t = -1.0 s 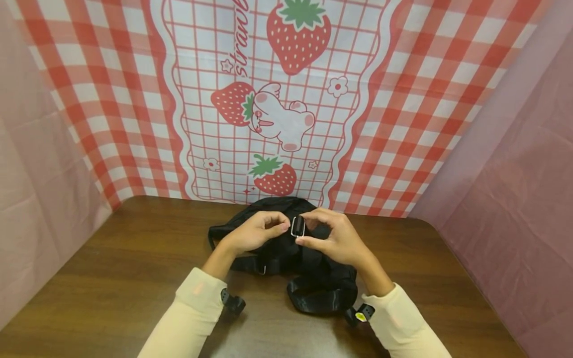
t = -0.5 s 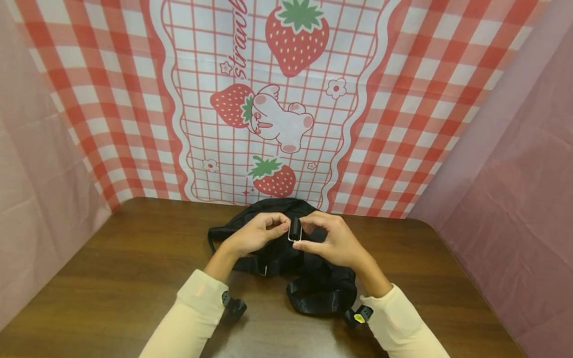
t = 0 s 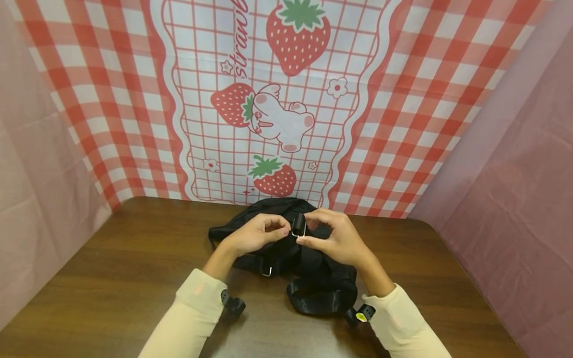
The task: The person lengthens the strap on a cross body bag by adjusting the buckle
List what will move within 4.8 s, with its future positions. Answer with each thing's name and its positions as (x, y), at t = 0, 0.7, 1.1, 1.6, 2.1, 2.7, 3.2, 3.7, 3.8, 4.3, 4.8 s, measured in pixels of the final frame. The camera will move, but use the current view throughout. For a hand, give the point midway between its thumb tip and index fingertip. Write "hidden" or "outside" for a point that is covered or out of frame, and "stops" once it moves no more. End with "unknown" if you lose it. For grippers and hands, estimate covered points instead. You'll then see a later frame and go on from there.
left hand: (295, 232) (296, 230) (295, 225) (295, 230) (295, 229) (296, 228) (296, 221) (300, 223) (301, 224) (303, 223) (305, 219)

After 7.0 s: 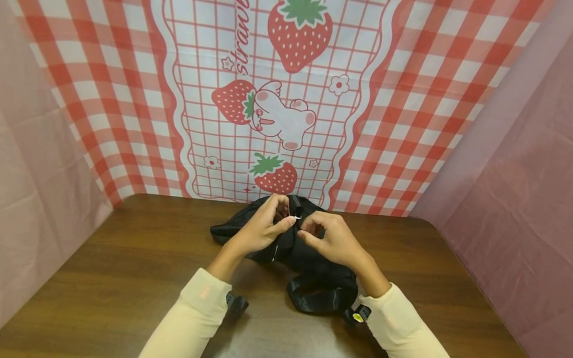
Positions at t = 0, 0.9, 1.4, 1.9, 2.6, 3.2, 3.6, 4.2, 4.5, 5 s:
left hand: (299, 211) (298, 213) (299, 212) (300, 212) (300, 213) (304, 216) (305, 218) (297, 219) (295, 221) (296, 224)
right hand: (305, 234) (304, 238) (305, 244) (305, 236) (307, 236) (308, 218) (308, 222) (312, 221) (309, 222) (307, 227)

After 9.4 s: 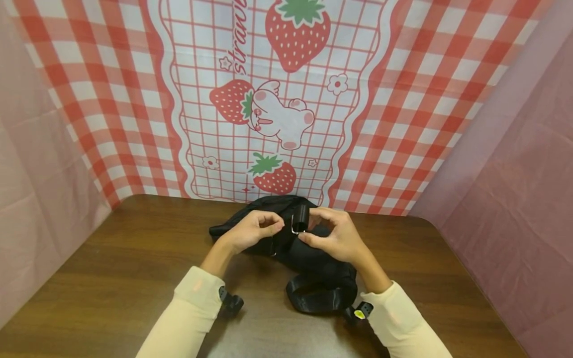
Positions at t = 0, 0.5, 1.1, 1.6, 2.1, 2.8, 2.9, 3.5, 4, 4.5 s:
left hand: (289, 226) (292, 224) (294, 216) (291, 220) (296, 212) (302, 217) (301, 217) (300, 211) (295, 204) (295, 203)

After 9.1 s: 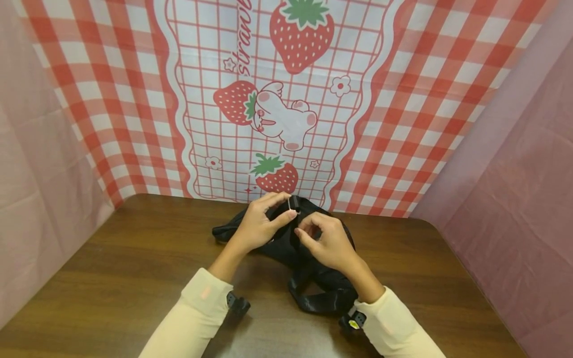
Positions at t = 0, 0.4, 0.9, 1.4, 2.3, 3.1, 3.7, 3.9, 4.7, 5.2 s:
left hand: (300, 205) (299, 203) (299, 205) (299, 205) (297, 204) (284, 211) (256, 229) (241, 241) (219, 294) (230, 263)
right hand: (303, 231) (301, 232) (303, 232) (303, 233) (303, 231) (302, 236) (310, 238) (314, 234) (322, 230) (325, 239)

